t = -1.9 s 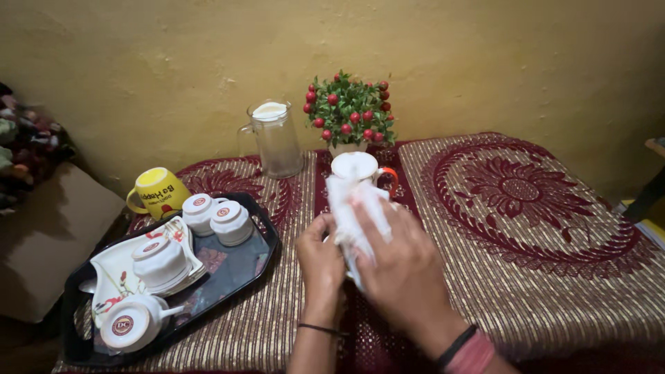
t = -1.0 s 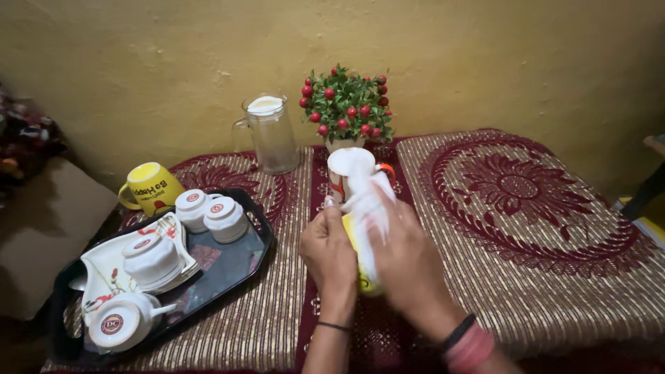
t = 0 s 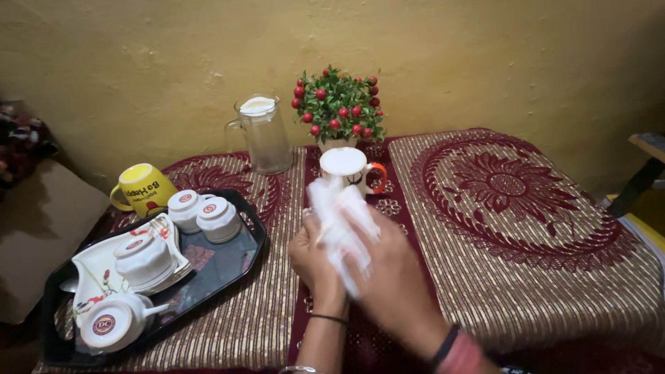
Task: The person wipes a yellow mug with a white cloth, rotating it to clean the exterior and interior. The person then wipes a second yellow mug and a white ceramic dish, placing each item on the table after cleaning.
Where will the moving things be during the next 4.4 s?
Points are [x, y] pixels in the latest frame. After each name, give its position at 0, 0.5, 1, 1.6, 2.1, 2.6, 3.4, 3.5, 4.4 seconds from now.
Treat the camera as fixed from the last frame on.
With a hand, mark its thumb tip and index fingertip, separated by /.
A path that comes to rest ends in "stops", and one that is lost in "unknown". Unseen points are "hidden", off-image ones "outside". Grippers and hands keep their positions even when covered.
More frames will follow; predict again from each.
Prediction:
yellow smiley-face mug: [358, 250] [361, 247] hidden hidden [348, 250] [365, 248] [381, 259] [378, 254] [328, 240]
white cloth: [341, 222] [407, 264] [331, 224] [329, 234] [364, 224] [405, 256] [384, 204] [391, 209] [375, 216]
left hand: [306, 213]/[335, 229] [298, 204]/[324, 226] [320, 212]/[336, 218] [300, 209]/[326, 221] [314, 209]/[339, 228] [314, 209]/[344, 222] [350, 206]/[363, 238] [337, 203]/[364, 219] [293, 231]/[313, 223]
right hand: [359, 236]/[361, 204] [391, 220]/[364, 225] [347, 242]/[357, 210] [342, 261]/[348, 217] [375, 228]/[372, 199] [394, 215]/[368, 224] [385, 214]/[376, 214] [398, 212]/[380, 222] [405, 265]/[392, 224]

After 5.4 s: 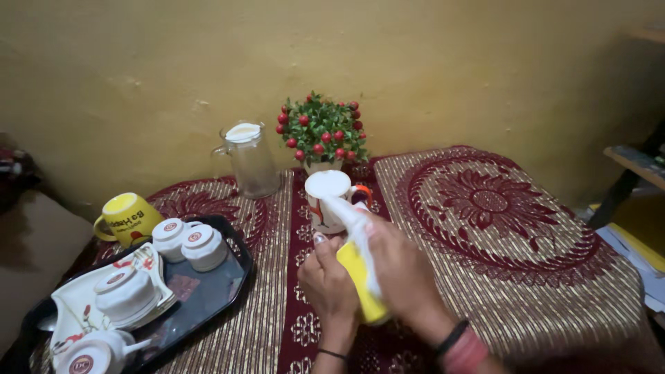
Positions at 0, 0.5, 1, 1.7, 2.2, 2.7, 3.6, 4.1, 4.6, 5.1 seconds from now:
yellow smiley-face mug: [361, 283] [356, 274] [351, 266] [366, 253] [356, 244] [309, 239] [342, 250] [343, 239] [336, 235] [338, 242]
white cloth: [355, 229] [332, 229] [376, 227] [408, 252] [404, 267] [341, 237] [356, 281] [357, 286] [365, 268] [368, 265]
left hand: [321, 243]/[348, 246] [291, 236]/[322, 254] [282, 241]/[323, 238] [288, 258]/[326, 241] [370, 238]/[314, 213] [284, 232]/[321, 222] [329, 229]/[328, 231] [321, 227]/[331, 220] [278, 225]/[331, 223] [288, 231]/[328, 231]
right hand: [375, 231]/[366, 225] [335, 278]/[331, 229] [389, 227]/[366, 230] [421, 225]/[397, 224] [402, 237]/[382, 230] [328, 291]/[344, 248] [333, 278]/[342, 285] [343, 278]/[341, 256] [369, 239]/[341, 230] [366, 243]/[346, 235]

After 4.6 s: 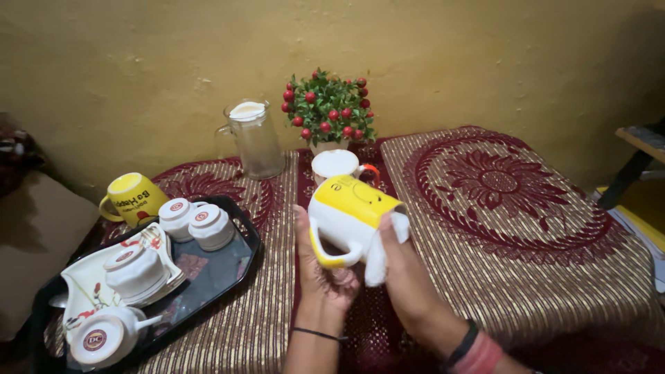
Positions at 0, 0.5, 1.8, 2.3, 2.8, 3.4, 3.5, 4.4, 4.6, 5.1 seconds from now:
yellow smiley-face mug: [353, 216] [353, 224] [326, 229] [357, 233] [310, 238] [335, 238] [322, 233] [340, 229] [351, 227] [358, 247]
white cloth: [381, 249] [384, 247] [396, 207] [423, 251] [403, 267] [376, 235] [359, 228] [387, 229] [371, 265] [404, 252]
left hand: [294, 205]/[349, 203] [303, 212]/[342, 213] [284, 210]/[329, 210] [354, 210]/[341, 218] [284, 214]/[295, 222] [314, 218]/[336, 219] [298, 216]/[336, 213] [292, 208]/[331, 207] [308, 195]/[330, 199] [338, 211]/[338, 214]
right hand: [387, 220]/[357, 212] [382, 224]/[361, 217] [397, 234]/[389, 212] [357, 250]/[350, 245] [404, 236]/[421, 222] [371, 234]/[381, 209] [351, 250]/[355, 233] [349, 263]/[352, 249] [394, 214]/[367, 225] [343, 296]/[350, 268]

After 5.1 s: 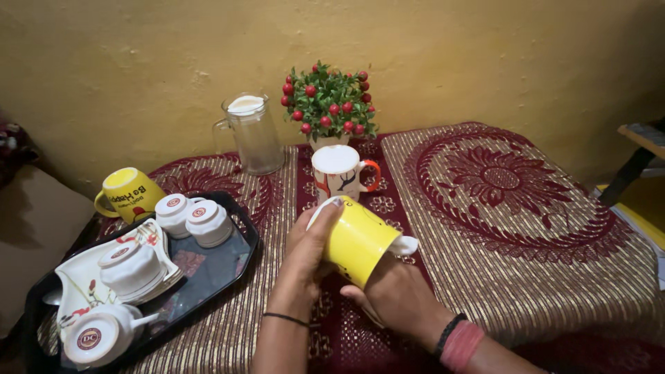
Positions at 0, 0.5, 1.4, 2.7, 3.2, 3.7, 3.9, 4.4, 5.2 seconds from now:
yellow smiley-face mug: [357, 241] [361, 226] [357, 233] [332, 236] [339, 232] [354, 228] [354, 220] [350, 242] [325, 233]
white cloth: [403, 246] [363, 292] [387, 246] [370, 236] [392, 214] [385, 259] [359, 264] [400, 213] [365, 222]
left hand: [337, 205]/[337, 208] [335, 201]/[344, 183] [331, 209]/[348, 218] [311, 208]/[331, 214] [323, 208]/[326, 204] [351, 221]/[335, 183] [331, 202]/[348, 199] [341, 212]/[345, 214] [305, 209]/[320, 217]
right hand: [342, 291]/[349, 263] [385, 232]/[354, 242] [353, 255]/[359, 259] [369, 256]/[369, 233] [359, 244]/[350, 235] [409, 211]/[377, 204] [376, 232]/[370, 226] [374, 267]/[352, 249] [356, 250]/[366, 229]

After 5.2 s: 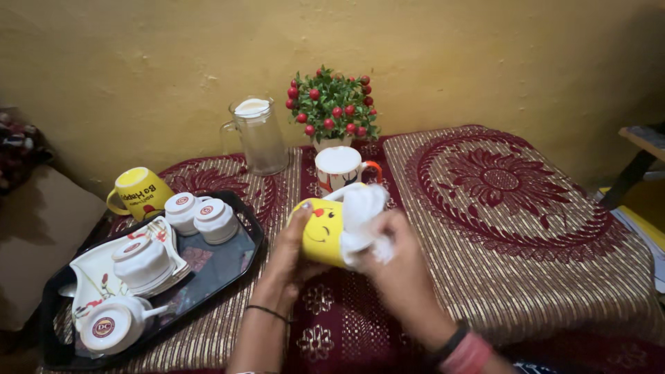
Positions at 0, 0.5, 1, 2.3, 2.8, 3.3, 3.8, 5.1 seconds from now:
yellow smiley-face mug: [324, 232] [336, 243] [343, 225] [328, 216] [373, 268] [361, 256] [356, 230] [360, 239]
white cloth: [363, 220] hidden hidden [384, 240] [388, 192] [381, 206] [422, 208] [377, 207]
left hand: [305, 208]/[320, 216] [318, 216]/[330, 226] [328, 203]/[332, 186] [320, 199]/[302, 180] [379, 260]/[364, 212] [370, 257]/[351, 203] [354, 214]/[323, 190] [387, 236]/[334, 178]
right hand: [354, 247]/[364, 228] [354, 267]/[332, 255] [353, 257]/[338, 218] [383, 222]/[373, 211] [395, 191]/[403, 196] [383, 194]/[377, 200] [455, 181]/[427, 181] [359, 229]/[360, 198]

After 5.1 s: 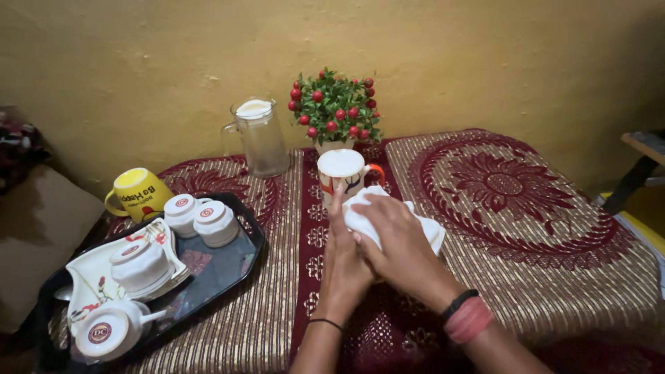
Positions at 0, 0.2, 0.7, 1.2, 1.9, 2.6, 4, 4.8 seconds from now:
yellow smiley-face mug: [361, 245] [362, 246] [361, 251] [360, 255] [360, 254] hidden [320, 205] [500, 165]
white cloth: [379, 213] [399, 224] [360, 213] [359, 215] [363, 217] [377, 221] [373, 302] hidden
left hand: [389, 242]/[336, 183] [396, 255]/[328, 187] [377, 247]/[357, 222] [377, 265]/[349, 211] [377, 266]/[354, 211] [369, 242]/[360, 213] [296, 200]/[298, 183] [521, 184]/[478, 134]
right hand: [361, 235]/[362, 203] [377, 255]/[361, 234] [343, 239]/[338, 211] [360, 224]/[359, 194] [368, 234]/[356, 202] [343, 258]/[330, 226] [371, 261]/[376, 252] [543, 163]/[538, 149]

